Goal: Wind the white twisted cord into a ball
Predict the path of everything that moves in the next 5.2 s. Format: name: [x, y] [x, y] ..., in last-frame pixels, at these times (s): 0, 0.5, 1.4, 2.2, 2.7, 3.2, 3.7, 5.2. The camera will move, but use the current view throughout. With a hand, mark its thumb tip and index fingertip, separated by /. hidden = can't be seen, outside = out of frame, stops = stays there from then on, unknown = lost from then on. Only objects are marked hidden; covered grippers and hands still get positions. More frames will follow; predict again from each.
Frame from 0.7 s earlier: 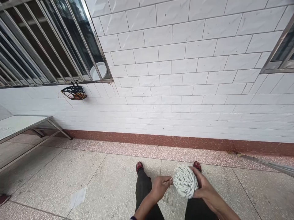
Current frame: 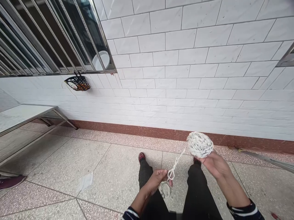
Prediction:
ball of white twisted cord: [200, 145] [226, 126] [194, 138] [184, 176] [191, 156] [182, 181] [188, 165] [184, 157]
length of white cord: [170, 175] [151, 166] [179, 173] [171, 183] [175, 180] [169, 185] [173, 173] [179, 174]
left hand: [169, 172]/[171, 183] [150, 159]/[151, 164] [180, 179]/[179, 188] [177, 173]/[175, 181] [175, 187]/[174, 197] [174, 169]/[173, 174] [176, 176]/[177, 183] [181, 169]/[183, 172]
right hand: [204, 153]/[202, 139] [225, 134]/[228, 120] [190, 144]/[199, 132] [192, 188]/[183, 162] [191, 161]/[193, 148] [185, 188]/[183, 172] [193, 173]/[192, 159] [187, 166]/[187, 149]

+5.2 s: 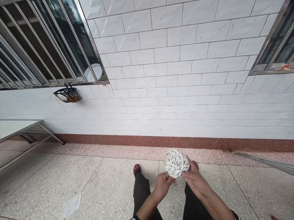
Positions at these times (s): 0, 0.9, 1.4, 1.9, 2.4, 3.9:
ball of white twisted cord: [177, 164] [180, 184] [193, 152] [186, 170] [179, 183] [185, 188]
length of white cord: [175, 182] [166, 178] [169, 182] [167, 194] [166, 185] [159, 189]
left hand: [176, 177]/[178, 180] [169, 178]/[169, 187] [173, 191]/[172, 199] [170, 193]/[168, 204] [171, 182]/[169, 192] [162, 187]/[162, 197]
right hand: [180, 172]/[180, 155] [187, 194]/[182, 174] [195, 158]/[194, 150] [185, 178]/[188, 165] [186, 190]/[180, 175] [190, 194]/[181, 183]

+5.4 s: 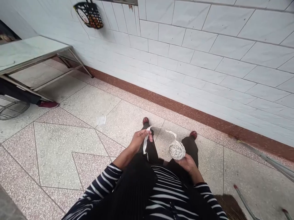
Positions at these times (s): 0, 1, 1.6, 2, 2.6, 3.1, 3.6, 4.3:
ball of white twisted cord: [177, 150] hidden [175, 116] stops
length of white cord: [148, 134] [152, 133] [161, 146] [166, 148] [164, 149] [168, 146] [172, 140] [168, 143]
left hand: [151, 131]/[152, 134] [154, 131]/[154, 137] [167, 142]/[164, 148] [169, 147]/[165, 152] [166, 147]/[168, 150] [168, 145]/[170, 148] [168, 146]/[170, 149] [171, 133]/[166, 139]

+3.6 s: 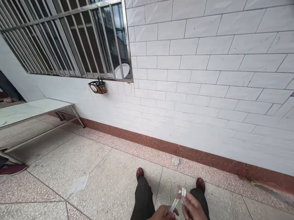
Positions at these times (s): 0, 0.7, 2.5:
length of white cord: [179, 198] [175, 206] [183, 202]
left hand: [176, 210]/[180, 216] [175, 187]/[171, 198] [175, 207]/[176, 211]
right hand: [182, 196]/[176, 190] outside [187, 196]/[184, 200]

